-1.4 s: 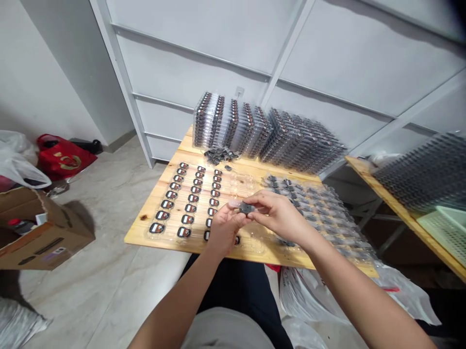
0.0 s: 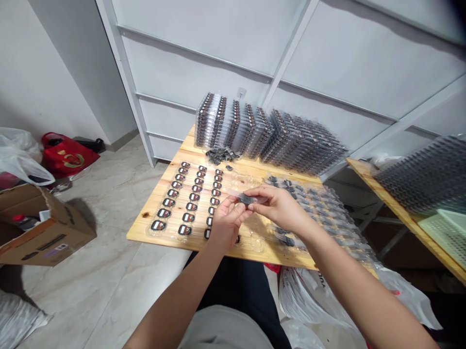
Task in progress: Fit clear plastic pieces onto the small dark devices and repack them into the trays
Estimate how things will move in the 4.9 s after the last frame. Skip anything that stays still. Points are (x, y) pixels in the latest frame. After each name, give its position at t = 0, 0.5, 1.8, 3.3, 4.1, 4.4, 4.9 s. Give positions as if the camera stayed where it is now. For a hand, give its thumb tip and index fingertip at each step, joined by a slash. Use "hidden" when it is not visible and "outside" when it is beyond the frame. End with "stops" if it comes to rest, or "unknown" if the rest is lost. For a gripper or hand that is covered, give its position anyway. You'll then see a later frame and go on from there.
small dark device with clear cover: (246, 200) (244, 199) (245, 204) (244, 205) (248, 209) (261, 211) (324, 191)
left hand: (246, 203)/(243, 197) (244, 201)/(241, 197) (245, 208)/(243, 202) (245, 210)/(242, 203) (252, 214)/(247, 207) (265, 216)/(260, 208) (321, 202)/(310, 195)
right hand: (250, 205)/(243, 196) (250, 204)/(241, 197) (249, 209)/(245, 201) (249, 211)/(245, 205) (254, 214)/(249, 208) (265, 216)/(261, 208) (327, 196)/(323, 189)

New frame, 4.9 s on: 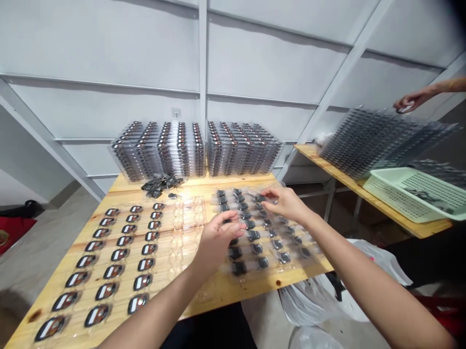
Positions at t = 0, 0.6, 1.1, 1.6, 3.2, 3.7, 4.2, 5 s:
small dark device with clear cover: (260, 199) (256, 187) (255, 187) (255, 187) hidden hidden hidden hidden
small dark device: hidden hidden hidden hidden (167, 298) (166, 298) (167, 296) (138, 302)
left hand: (242, 223)/(237, 214) (255, 197)/(256, 191) (257, 198)/(254, 190) (259, 198)/(254, 190) outside outside outside (121, 312)/(136, 291)
right hand: (262, 204)/(259, 196) (260, 189)/(255, 188) (257, 190)/(253, 189) (257, 188)/(253, 188) (171, 299)/(168, 298) (168, 300)/(165, 303) (168, 301)/(166, 308) (144, 306)/(136, 307)

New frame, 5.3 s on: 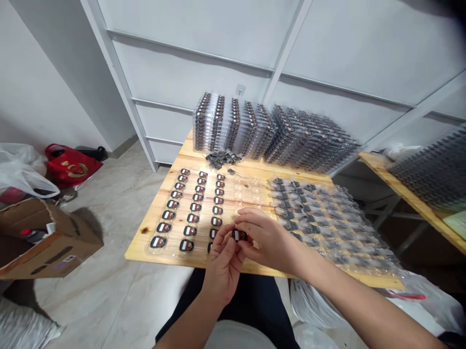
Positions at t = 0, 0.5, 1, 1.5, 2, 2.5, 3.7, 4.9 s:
small dark device: (239, 235) (227, 222) (226, 221) (259, 235) (269, 240) (261, 241) (259, 235) (323, 190)
tinted plastic cover with clear tab: hidden (240, 156) (246, 148) (271, 222) (273, 236) (261, 237) (258, 231) (323, 189)
left hand: (235, 238)/(233, 227) (221, 224)/(221, 216) (221, 224)/(220, 216) (254, 236)/(254, 226) (264, 240)/(262, 230) (260, 242)/(258, 231) (258, 236)/(255, 229) (347, 208)/(348, 208)
right hand: (244, 238)/(235, 237) (240, 158)/(239, 156) (242, 153)/(243, 151) (271, 229)/(274, 219) (280, 243)/(279, 233) (271, 245)/(267, 236) (261, 238)/(259, 231) (324, 194)/(319, 190)

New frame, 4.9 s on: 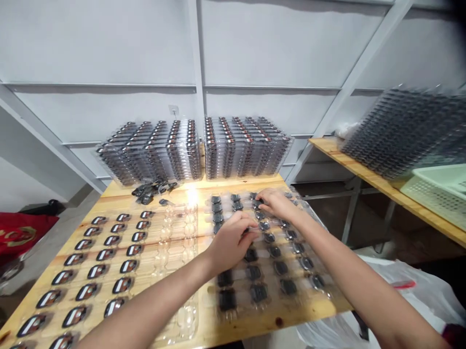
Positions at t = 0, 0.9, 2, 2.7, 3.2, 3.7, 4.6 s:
small dark device: (147, 214) (147, 214) (147, 214) (147, 214) (146, 216) (142, 217) (80, 297)
tinted plastic cover with clear tab: (165, 202) (165, 202) (165, 203) (165, 246) stops
left hand: (256, 233)/(260, 230) (269, 236)/(263, 222) outside outside unknown
right hand: (260, 206)/(256, 202) (258, 208)/(254, 206) (159, 204)/(161, 203) (143, 223)/(143, 219) (141, 217)/(143, 215) (137, 218)/(136, 214) (77, 294)/(71, 279)

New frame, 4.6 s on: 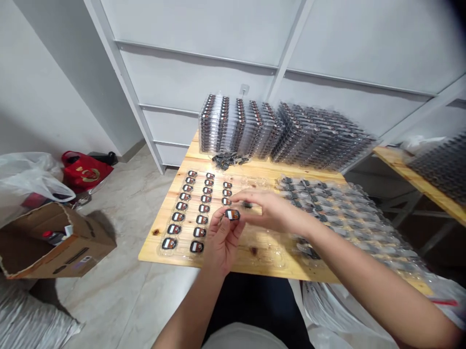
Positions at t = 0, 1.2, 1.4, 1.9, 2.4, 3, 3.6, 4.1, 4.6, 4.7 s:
small dark device: (232, 214) (230, 230) (230, 231) (231, 227) (240, 225) (244, 229) (249, 225) (253, 221) stops
tinted plastic cover with clear tab: (248, 205) (247, 212) (247, 213) (244, 213) (245, 218) (244, 227) (249, 222) (253, 217) stops
left hand: (228, 217)/(227, 209) (227, 233)/(224, 224) (226, 233)/(223, 224) (227, 231)/(225, 222) (235, 228)/(232, 220) (241, 233)/(238, 225) (246, 230)/(243, 223) (251, 225)/(246, 217) stops
right hand: (242, 210)/(232, 200) (258, 213)/(246, 213) (250, 214)/(243, 213) (248, 215)/(245, 212) (251, 225)/(243, 220) (250, 235)/(249, 235) (253, 229)/(242, 221) (256, 225)/(244, 216) stops

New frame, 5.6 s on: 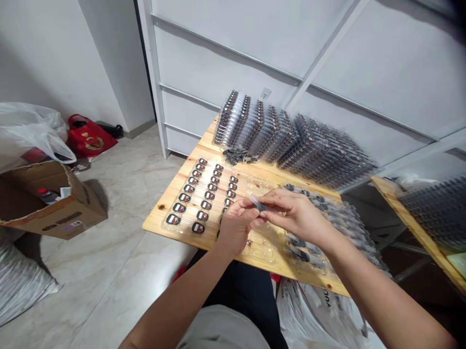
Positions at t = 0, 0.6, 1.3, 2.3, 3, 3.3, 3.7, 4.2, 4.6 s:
small dark device: (261, 207) (329, 215) (341, 211) hidden hidden hidden hidden hidden hidden
tinted plastic cover with clear tab: (259, 205) (328, 213) (341, 210) hidden hidden hidden hidden hidden hidden
small dark device: (234, 178) (234, 178) (234, 178) (234, 178) (234, 178) (235, 177) (235, 183) (231, 182) (228, 188)
left hand: (262, 210)/(254, 204) (338, 222)/(324, 214) (344, 229)/(345, 219) (305, 262)/(303, 248) (237, 232)/(245, 221) (232, 212)/(237, 205) (232, 182)/(232, 178) (228, 180)/(226, 177) (226, 184)/(224, 181)
right hand: (265, 211)/(256, 202) (336, 221)/(327, 211) (332, 214)/(331, 211) (263, 184)/(261, 179) (237, 178)/(234, 176) (237, 177)/(234, 173) (241, 182)/(233, 171) (239, 169)/(232, 162) (241, 161)/(239, 161)

